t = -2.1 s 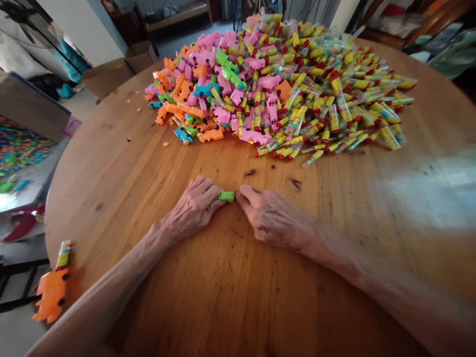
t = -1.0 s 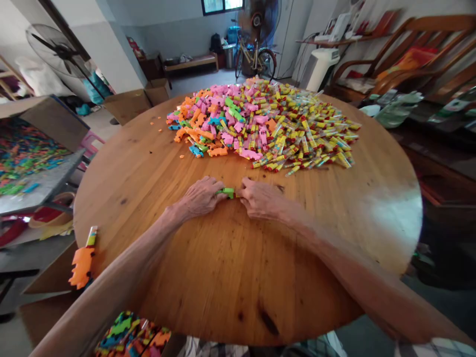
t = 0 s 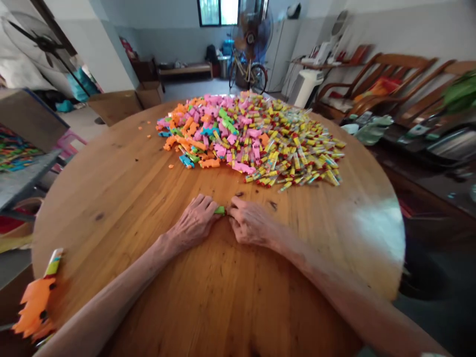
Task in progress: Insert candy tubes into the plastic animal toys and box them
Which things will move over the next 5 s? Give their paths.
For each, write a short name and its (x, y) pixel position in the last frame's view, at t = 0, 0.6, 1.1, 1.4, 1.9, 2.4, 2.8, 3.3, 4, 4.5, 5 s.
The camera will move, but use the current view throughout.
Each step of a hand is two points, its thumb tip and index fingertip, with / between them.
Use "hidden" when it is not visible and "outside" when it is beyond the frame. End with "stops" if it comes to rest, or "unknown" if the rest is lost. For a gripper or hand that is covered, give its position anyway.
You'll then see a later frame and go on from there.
green plastic animal toy: (219, 210) (149, 243) (64, 282) stops
orange plastic animal toy: (210, 163) (210, 163) (213, 182) (216, 195) (217, 201) (216, 203) (218, 203) (219, 204) (217, 205) (222, 206) (217, 208)
left hand: (220, 213)/(217, 216) (127, 226)/(127, 218) (216, 166)/(215, 165) (219, 194)/(217, 198) (217, 203)/(219, 204) (220, 207)/(218, 207) (221, 206)/(219, 207) (222, 205)/(217, 209) (220, 206)/(216, 209) (213, 206)/(212, 209) (214, 212)/(209, 212)
right hand: (235, 220)/(235, 221) (252, 192)/(245, 191) (244, 194)/(240, 191) (244, 198)/(240, 195) (234, 206)/(228, 203) (233, 205)/(227, 202) (231, 206)/(225, 205) (232, 211)/(227, 211) (234, 214)/(230, 215) (234, 214)/(229, 216) (234, 218)/(227, 220)

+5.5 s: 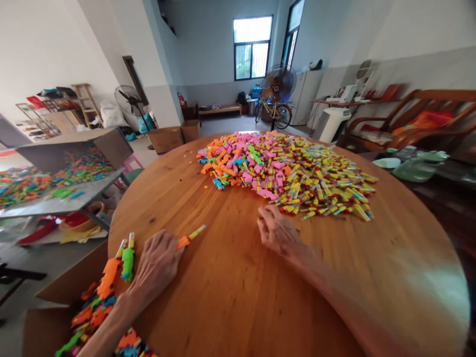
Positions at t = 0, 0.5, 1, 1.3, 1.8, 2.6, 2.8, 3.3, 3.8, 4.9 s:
orange plastic animal toy: (182, 242) (161, 249) (138, 257) (123, 262) stops
yellow candy tube: (197, 233) (160, 240) (118, 248) stops
orange plastic animal toy: hidden hidden hidden hidden (256, 217) (255, 234) (255, 245) (253, 247) stops
yellow candy tube: hidden hidden hidden hidden hidden hidden (305, 245) (286, 249) (259, 250) hidden
left hand: (182, 247)/(180, 247) (183, 199)/(180, 191) (225, 169)/(224, 169) (232, 183)/(230, 181) (241, 202)/(242, 196) (248, 236)/(258, 232) (249, 248)/(263, 239) (253, 250)/(254, 245) (256, 250)/(253, 251) (254, 251)/(253, 250)
right hand: (261, 218)/(258, 212) (268, 203)/(261, 194) (264, 198)/(262, 193) (267, 202)/(262, 194) (281, 220)/(268, 210) (314, 244)/(309, 244) (312, 253)/(304, 249) (296, 257)/(289, 254) (273, 259)/(265, 256) (271, 271)/(265, 266)

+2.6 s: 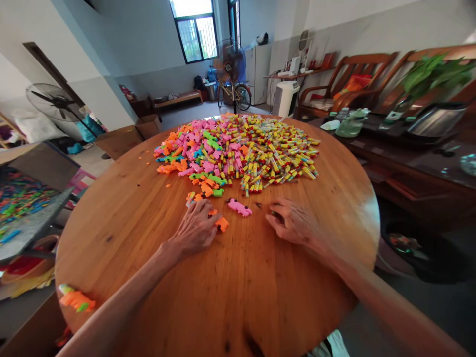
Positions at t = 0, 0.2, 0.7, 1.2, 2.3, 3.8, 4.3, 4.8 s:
orange plastic animal toy: (220, 222) (220, 232) (219, 235) (219, 236) (222, 237) (98, 311) stops
yellow candy tube: hidden (267, 217) (253, 226) (232, 234) hidden (92, 290) stops
pink plastic animal toy: (239, 207) (239, 207) (239, 207) (239, 207) (239, 207) (224, 230) (215, 234) (214, 231)
yellow candy tube: hidden hidden hidden hidden hidden (242, 214) (229, 216) (225, 228)
left hand: (213, 226)/(222, 219) (214, 237)/(226, 225) (219, 238)/(219, 233) (220, 237)/(219, 239) (220, 238)/(219, 238) (222, 234)/(222, 231) (217, 236)/(214, 239) (215, 234)/(217, 234)
right hand: (271, 214)/(270, 215) (270, 223)/(265, 221) (259, 230)/(254, 230) (238, 240)/(231, 239) (240, 251)/(234, 249) (248, 216)/(254, 223) (233, 218)/(236, 221) (234, 232)/(228, 234)

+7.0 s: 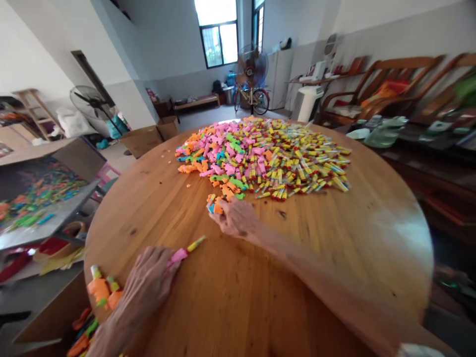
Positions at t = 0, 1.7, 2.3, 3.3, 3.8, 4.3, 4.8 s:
pink plastic animal toy: (177, 258) (145, 289) stops
yellow candy tube: (196, 244) (155, 265) stops
orange plastic animal toy: (219, 207) (248, 230) (253, 230) (253, 228) (252, 228) (248, 226) (174, 266)
yellow candy tube: hidden (264, 226) (262, 231) (259, 228) (258, 228) (231, 239) (197, 254)
left hand: (178, 261)/(176, 261) (250, 235)/(249, 228) (252, 232)/(247, 235) (251, 229)/(247, 234) (250, 229)/(247, 233) (248, 230)/(245, 233) (189, 255)/(190, 244)
right hand: (217, 214)/(222, 212) (274, 236)/(268, 235) (271, 237)/(262, 235) (274, 237)/(262, 231) (274, 241)/(264, 237) (273, 245)/(264, 242) (240, 211)/(242, 212)

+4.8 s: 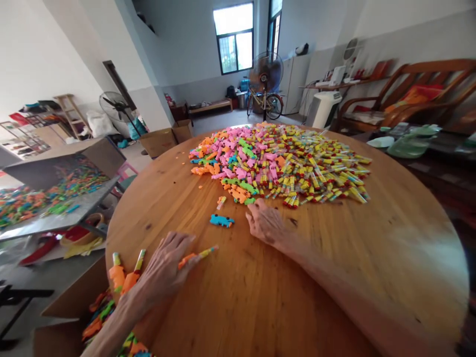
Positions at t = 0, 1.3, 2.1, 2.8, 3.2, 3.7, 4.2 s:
blue plastic animal toy: (221, 220) (235, 234) (246, 240) (250, 236) (251, 237) (250, 238) (188, 256)
yellow candy tube: hidden (262, 234) (265, 239) (259, 237) (243, 240) (223, 244) (203, 248)
left hand: (200, 252)/(201, 241) (238, 237)/(236, 232) (241, 242)/(241, 242) (249, 239)/(245, 240) (250, 238)/(246, 240) (249, 242)/(244, 241) (183, 259)/(187, 264)
right hand: (251, 214)/(252, 215) (269, 241)/(266, 240) (270, 244)/(261, 240) (269, 246)/(260, 246) (270, 250)/(262, 249) (262, 244)/(260, 250) (214, 202)/(214, 199)

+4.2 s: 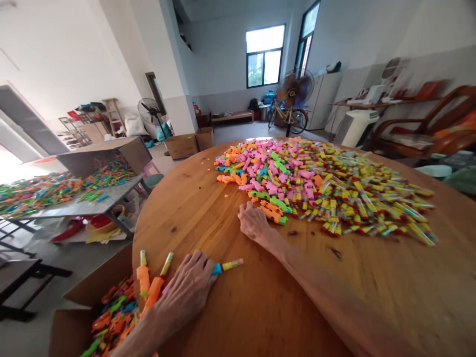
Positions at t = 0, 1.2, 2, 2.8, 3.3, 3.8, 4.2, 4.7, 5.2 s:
blue plastic animal toy: (216, 270) hidden hidden hidden hidden (174, 266) stops
yellow candy tube: (232, 264) hidden hidden hidden hidden (197, 250) stops
small orange plastic scraps: hidden hidden (451, 348) outside hidden hidden hidden hidden hidden
orange plastic animal toy: (271, 213) (271, 213) (271, 213) (271, 213) (271, 213) (271, 213) (269, 213) (269, 242) (268, 251)
yellow candy tube: hidden hidden hidden hidden hidden hidden hidden (303, 230) (300, 249)
right hand: (242, 214)/(241, 211) (322, 303)/(309, 282) outside outside unknown

